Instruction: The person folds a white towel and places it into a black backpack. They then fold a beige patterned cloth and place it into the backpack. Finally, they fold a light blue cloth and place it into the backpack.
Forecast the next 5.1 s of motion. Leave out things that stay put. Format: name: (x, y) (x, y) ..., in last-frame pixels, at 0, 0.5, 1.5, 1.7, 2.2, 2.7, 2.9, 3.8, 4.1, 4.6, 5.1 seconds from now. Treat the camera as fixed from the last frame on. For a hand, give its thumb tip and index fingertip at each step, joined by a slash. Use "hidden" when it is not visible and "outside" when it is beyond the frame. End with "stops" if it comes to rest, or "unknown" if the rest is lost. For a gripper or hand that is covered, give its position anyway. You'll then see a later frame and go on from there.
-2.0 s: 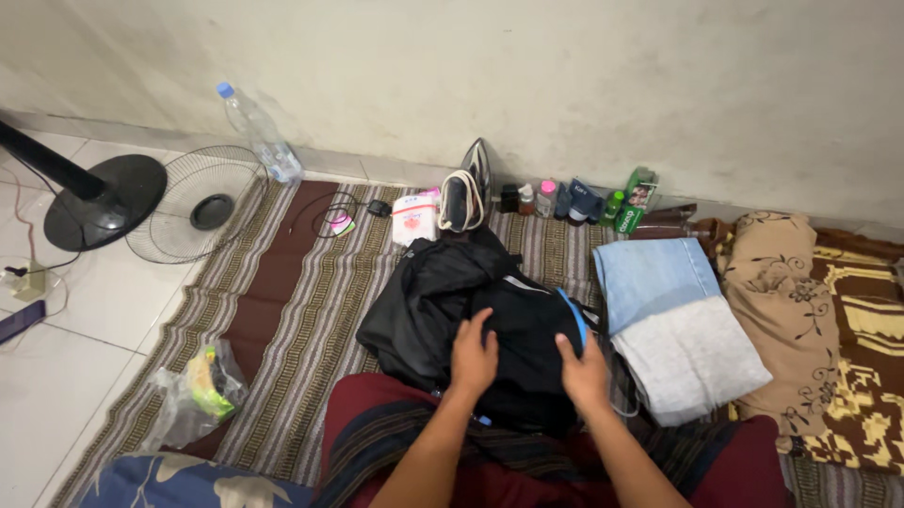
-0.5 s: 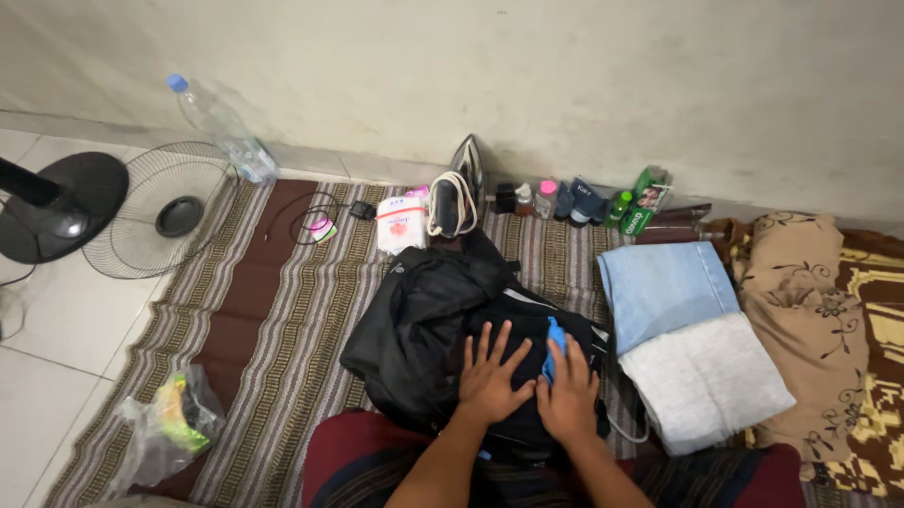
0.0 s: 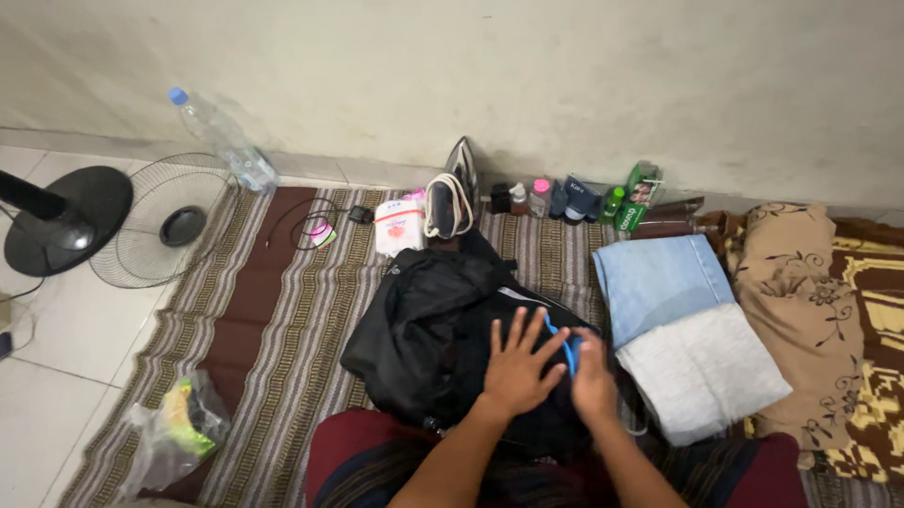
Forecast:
light grey-white cloth with drawstring: (701, 371) (701, 371) (701, 371) (701, 371) (701, 371) (701, 371) (701, 371) (701, 371) (701, 371) (712, 370) (728, 370)
folded black garment with blue trim: (520, 364) (546, 355) (547, 353) (556, 349) (545, 351) (541, 355) (541, 361) (536, 369) (604, 362) stops
left hand: (563, 369)/(565, 329) (589, 356)/(581, 314) (586, 357)/(573, 321) (590, 352)/(577, 306) (535, 373)/(529, 331) (535, 370)/(533, 330) (529, 368)/(527, 328) (535, 374)/(528, 334) (567, 382)/(548, 341) (685, 382)/(661, 329) (717, 371)/(688, 346)
right hand: (583, 342)/(585, 324) (607, 341)/(605, 339) (596, 330)/(595, 325) (606, 334)/(611, 324) (521, 380)/(538, 343) (522, 376)/(539, 339) (524, 372)/(537, 334) (536, 382)/(539, 345) (630, 365)/(661, 331) (708, 383)/(786, 405) (734, 376)/(764, 374)

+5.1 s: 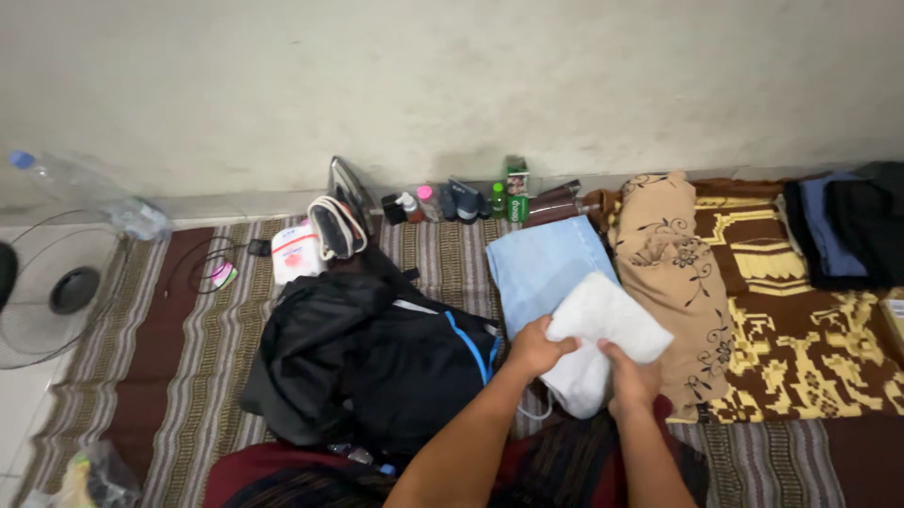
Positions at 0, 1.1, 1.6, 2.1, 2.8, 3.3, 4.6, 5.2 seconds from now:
light grey-white cloth with drawstring: (597, 339) (410, 360) (407, 360) (408, 358) (411, 363) (416, 365) (407, 363) (406, 363)
left hand: (581, 342)/(563, 323) (380, 360)/(363, 325) (410, 338)/(403, 302) (411, 335)/(403, 304) (411, 361)/(404, 323) (414, 364)/(408, 327) (442, 425)/(463, 400) (482, 358)/(480, 321)
right hand: (602, 343)/(632, 336) (421, 366)/(459, 317) (407, 337)/(415, 299) (409, 336)/(416, 303) (408, 363)/(412, 324) (415, 366)/(417, 326) (487, 414)/(493, 420) (502, 353)/(511, 339)

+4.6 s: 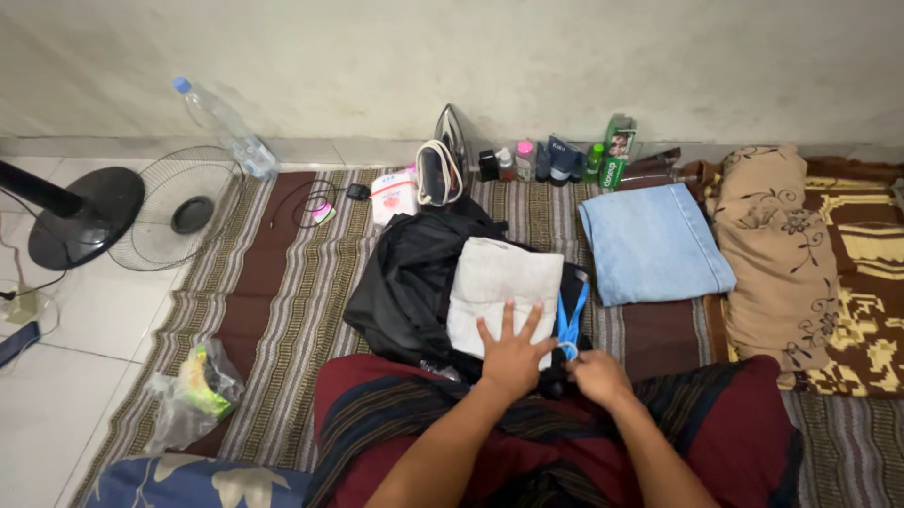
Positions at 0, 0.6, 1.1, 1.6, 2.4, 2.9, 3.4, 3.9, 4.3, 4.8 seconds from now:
light grey-white cloth with drawstring: (506, 299) (507, 298) (502, 309) (501, 311) (506, 310) (531, 307) (670, 376) (560, 287) (531, 210) (592, 296)
left hand: (533, 361)/(555, 341) (581, 301)/(580, 267) (589, 302)/(574, 282) (589, 296)/(579, 267) (475, 288)/(456, 263) (524, 285)/(501, 264) (617, 367)/(574, 302) (486, 278)/(480, 260) (538, 230)/(544, 202) (654, 372)/(658, 333)
right hand: (569, 364)/(572, 373) (589, 308)/(597, 297) (587, 294)/(589, 287) (589, 292)/(588, 281) (555, 258)/(556, 249) (566, 285)/(584, 281) (659, 332)/(634, 327) (661, 265)/(655, 272) (571, 275)/(557, 254) (695, 316)/(676, 302)

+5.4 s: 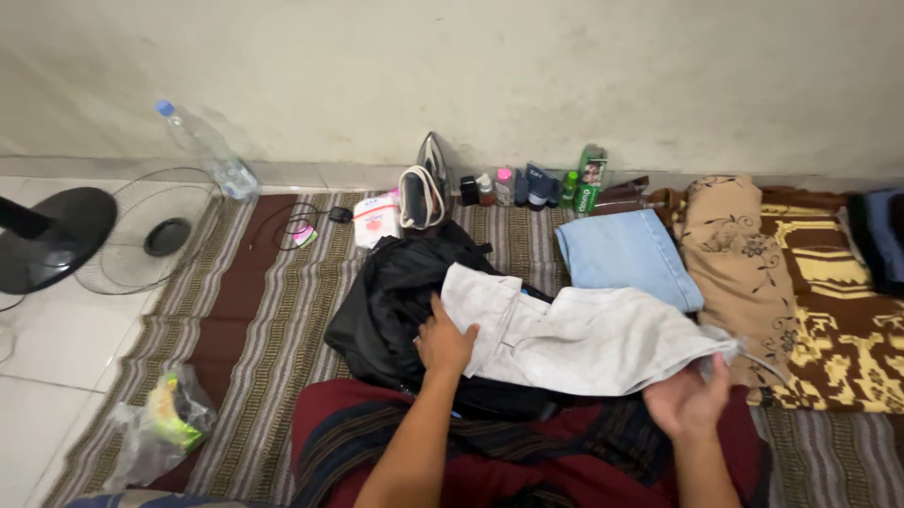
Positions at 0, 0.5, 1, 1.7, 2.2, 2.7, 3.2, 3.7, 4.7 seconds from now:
light grey-white cloth with drawstring: (579, 336) (501, 314) (502, 324) (500, 325) (492, 337) (507, 342) (500, 347) (516, 349) (498, 343)
left hand: (474, 328)/(436, 301) (360, 297)/(355, 292) (376, 317)/(376, 307) (356, 308)/(359, 301) (393, 319)/(403, 316) (415, 318)/(421, 316) (426, 325)/(432, 322) (412, 325)/(410, 311) (365, 323)/(356, 311)
right hand: (715, 354)/(676, 323) (624, 352)/(627, 348) (486, 357)/(488, 336) (382, 327)/(376, 313) (417, 334)/(410, 321) (468, 330)/(459, 314) (483, 336)/(469, 324) (428, 352)/(441, 314) (386, 399)/(411, 338)

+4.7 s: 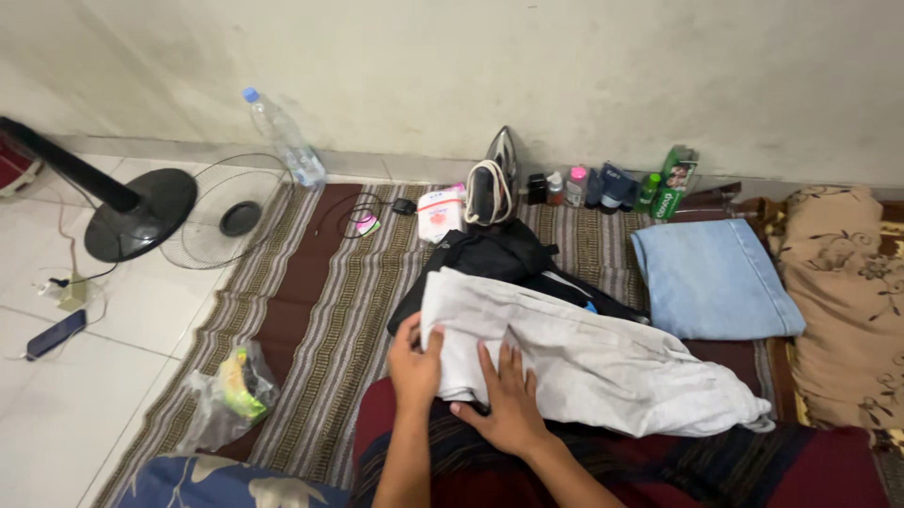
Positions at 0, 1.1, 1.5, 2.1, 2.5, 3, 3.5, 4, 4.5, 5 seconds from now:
light grey-white cloth with drawstring: (579, 358) (596, 364) (567, 357) (578, 362) (585, 367) (586, 363) (608, 370) (598, 374) (594, 378) (580, 375)
left hand: (439, 326)/(429, 312) (526, 340)/(516, 340) (490, 321)/(479, 308) (496, 332)/(492, 317) (503, 343)/(493, 310) (521, 378)/(502, 311) (566, 377)/(574, 353) (555, 356)/(551, 357) (533, 335)/(571, 344) (509, 332)/(559, 334)
right hand: (456, 406)/(484, 344) (550, 374)/(555, 347) (515, 363)/(540, 333) (523, 362)/(562, 322) (507, 366)/(531, 328) (537, 346)/(546, 317) (587, 365)/(596, 338) (590, 366)/(581, 354) (595, 364)/(573, 365) (564, 355)/(575, 339)

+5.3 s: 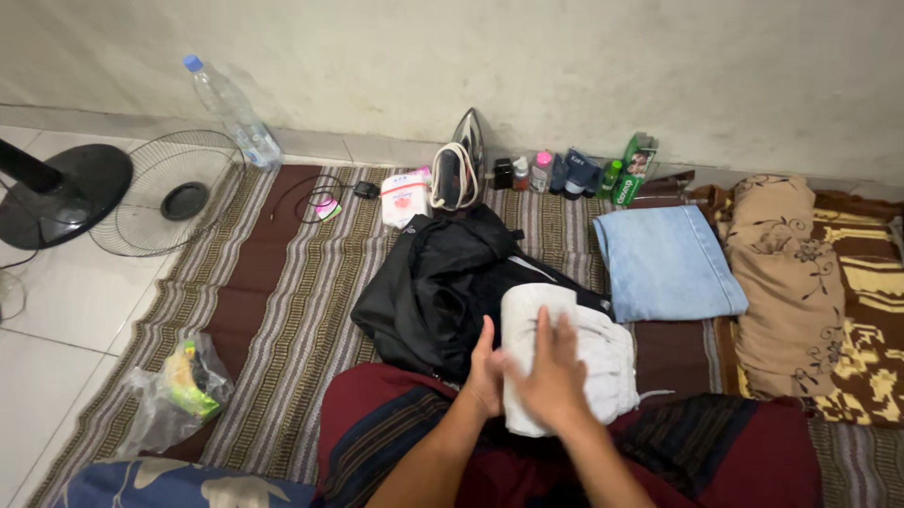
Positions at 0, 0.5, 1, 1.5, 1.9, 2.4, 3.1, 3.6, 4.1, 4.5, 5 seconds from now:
light grey-white cloth with drawstring: (562, 358) (555, 352) (543, 344) (516, 355) (535, 355) (538, 355) (557, 370) (570, 367) (562, 346) (508, 305) (502, 311)
left hand: (484, 319)/(541, 328) (477, 320)/(534, 320) (466, 320)/(523, 311) (462, 319)/(518, 307) (469, 318)/(525, 310) (518, 340)/(526, 311) (553, 351)/(548, 332) (562, 383)/(547, 322) (542, 377)/(531, 322) (468, 316)/(462, 295) (443, 291)/(412, 272)
right hand: (501, 362)/(549, 310) (520, 373)/(520, 313) (528, 360)/(520, 303) (529, 369)/(535, 311) (553, 359)/(560, 316) (526, 344)/(579, 291) (559, 353)/(591, 336) (585, 346)/(600, 328) (582, 321)/(586, 308) (521, 298)/(542, 285) (488, 325)/(533, 265)

